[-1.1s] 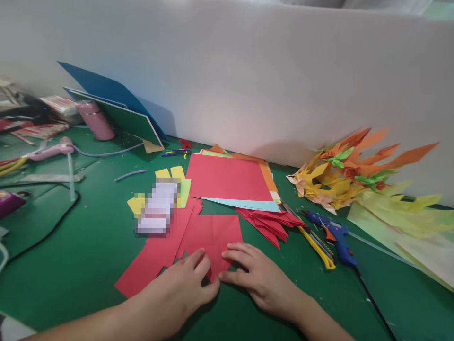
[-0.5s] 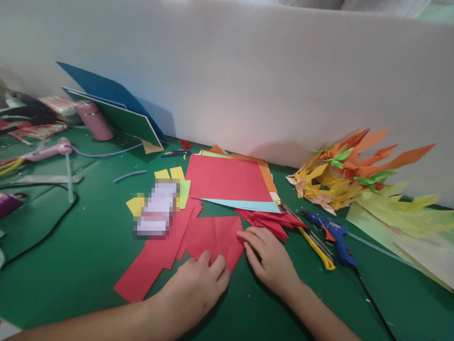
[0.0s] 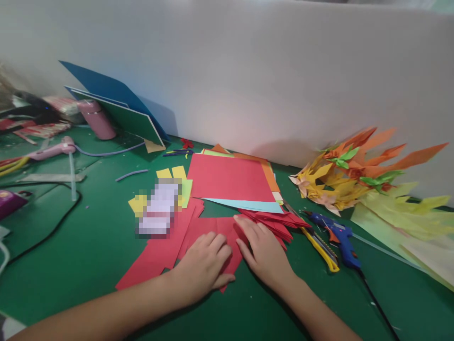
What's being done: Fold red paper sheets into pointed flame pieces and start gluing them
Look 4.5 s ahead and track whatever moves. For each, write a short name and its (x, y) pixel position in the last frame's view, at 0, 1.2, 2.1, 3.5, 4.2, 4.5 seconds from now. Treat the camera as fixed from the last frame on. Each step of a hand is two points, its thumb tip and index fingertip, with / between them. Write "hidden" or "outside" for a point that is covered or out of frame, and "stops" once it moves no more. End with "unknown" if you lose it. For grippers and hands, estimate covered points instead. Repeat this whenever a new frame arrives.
red paper sheet with pointed folds: (221, 246) (224, 251) (223, 257) stops
left hand: (231, 280)/(224, 257) (228, 284)/(225, 240) (227, 284)/(225, 235) (233, 285)/(226, 232) (233, 285)/(227, 232) (232, 286)/(229, 237)
right hand: (239, 236)/(231, 217) (247, 232)/(243, 212) (234, 245)/(226, 247) (229, 260)/(220, 255) stops

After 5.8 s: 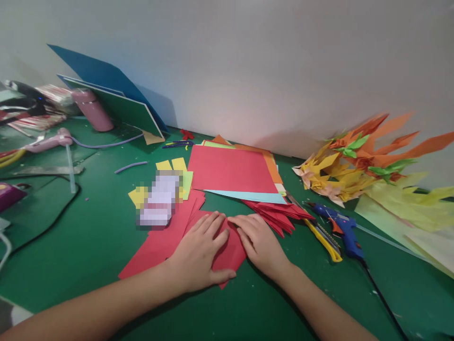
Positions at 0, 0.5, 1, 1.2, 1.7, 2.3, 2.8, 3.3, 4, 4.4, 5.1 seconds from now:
left hand: (233, 276)/(230, 232) (234, 277)/(228, 233) (234, 277)/(227, 234) (235, 277)/(228, 235) (236, 277)/(231, 231) (210, 223)/(211, 202) (212, 223)/(217, 227) (222, 234)/(224, 235) (221, 242)/(224, 248) (222, 242)/(221, 246) (222, 246)/(223, 250)
right hand: (240, 228)/(225, 222) (249, 231)/(234, 235) (255, 235)/(252, 251) (256, 233)/(252, 249) (244, 238)/(229, 238) (237, 242)/(222, 237) stops

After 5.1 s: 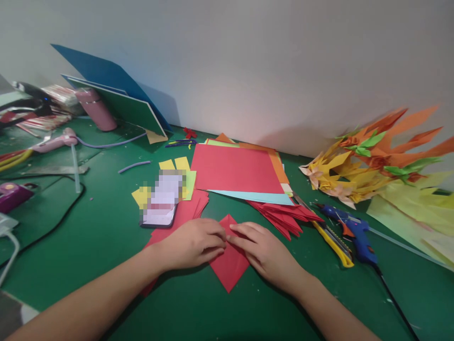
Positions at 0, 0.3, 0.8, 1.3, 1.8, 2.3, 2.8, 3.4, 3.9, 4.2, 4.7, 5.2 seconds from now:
left hand: (226, 249)/(227, 252) (226, 243)/(226, 246) (225, 247)/(226, 247) (224, 248)/(225, 249) (224, 248)/(224, 246) (221, 230)/(223, 235) (217, 228)/(225, 233) (207, 232)/(215, 237) (195, 225)/(215, 236) (214, 226)/(224, 226) (210, 228)/(220, 234) (213, 230)/(224, 236)
right hand: (241, 245)/(225, 238) (240, 246)/(225, 240) (239, 245)/(225, 241) (243, 244)/(232, 243) (239, 246)/(224, 240) (240, 246)/(223, 242) (239, 247)/(223, 242) (239, 246)/(224, 242) (240, 246)/(223, 242) (240, 246)/(223, 243) (241, 240)/(228, 233) (238, 242)/(234, 230)

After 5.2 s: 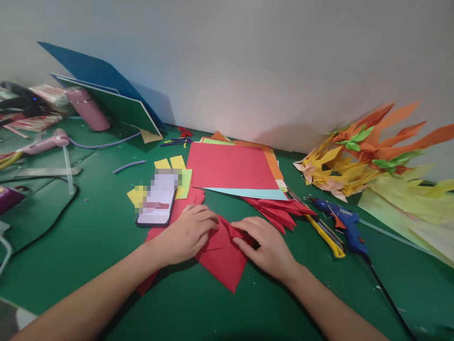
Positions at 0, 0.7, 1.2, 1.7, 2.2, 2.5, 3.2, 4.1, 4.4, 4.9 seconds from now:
left hand: (208, 227)/(220, 233) (220, 248)/(228, 231) (226, 254)/(233, 233) (224, 253)/(232, 228) (224, 253)/(231, 226) (224, 253)/(231, 228) (226, 252)/(229, 228) (226, 252)/(231, 229) (225, 253)/(233, 224) (223, 250)/(234, 224)
right hand: (233, 238)/(230, 226) (243, 221)/(238, 214) (246, 223)/(235, 225) (243, 229)/(232, 228) (243, 228)/(233, 229) (244, 228)/(234, 230) (243, 229)/(234, 229) (245, 229)/(235, 229) (243, 231)/(236, 232) (244, 228)/(229, 217)

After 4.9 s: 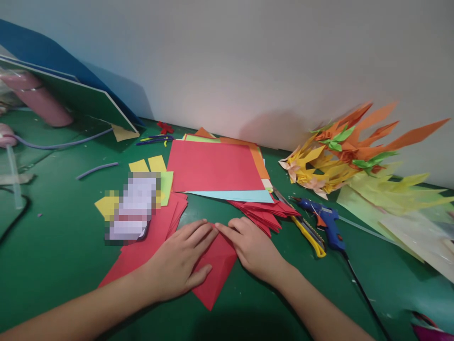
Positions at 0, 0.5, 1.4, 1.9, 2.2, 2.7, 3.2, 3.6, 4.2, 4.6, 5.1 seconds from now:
red paper sheet with pointed folds: (214, 262) (213, 263) (215, 261) (214, 263) (213, 265) (208, 263) (203, 259) (204, 261) stops
left hand: (208, 261)/(219, 232) (209, 261)/(218, 235) (209, 263)/(215, 231) (210, 263)/(218, 236) (209, 264)/(217, 237) (194, 239)/(207, 230) (188, 223)/(190, 216) (188, 225)/(189, 226) (188, 227)/(196, 235) (188, 231)/(199, 238) (187, 234)/(202, 240)
right hand: (229, 236)/(214, 225) (226, 237)/(206, 222) (239, 231)/(232, 232) (224, 242)/(221, 240) (227, 243)/(219, 245) (223, 243)/(213, 232) (226, 242)/(211, 223) (227, 247)/(206, 242) (228, 248)/(207, 247) stops

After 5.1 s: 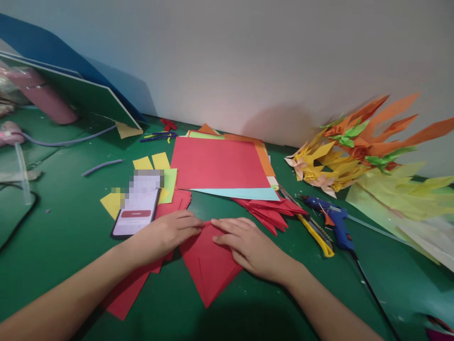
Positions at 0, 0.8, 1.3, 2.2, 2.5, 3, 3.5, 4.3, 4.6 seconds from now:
left hand: (191, 231)/(205, 237) (188, 233)/(203, 238) (187, 232)/(202, 238) (197, 233)/(213, 225) stops

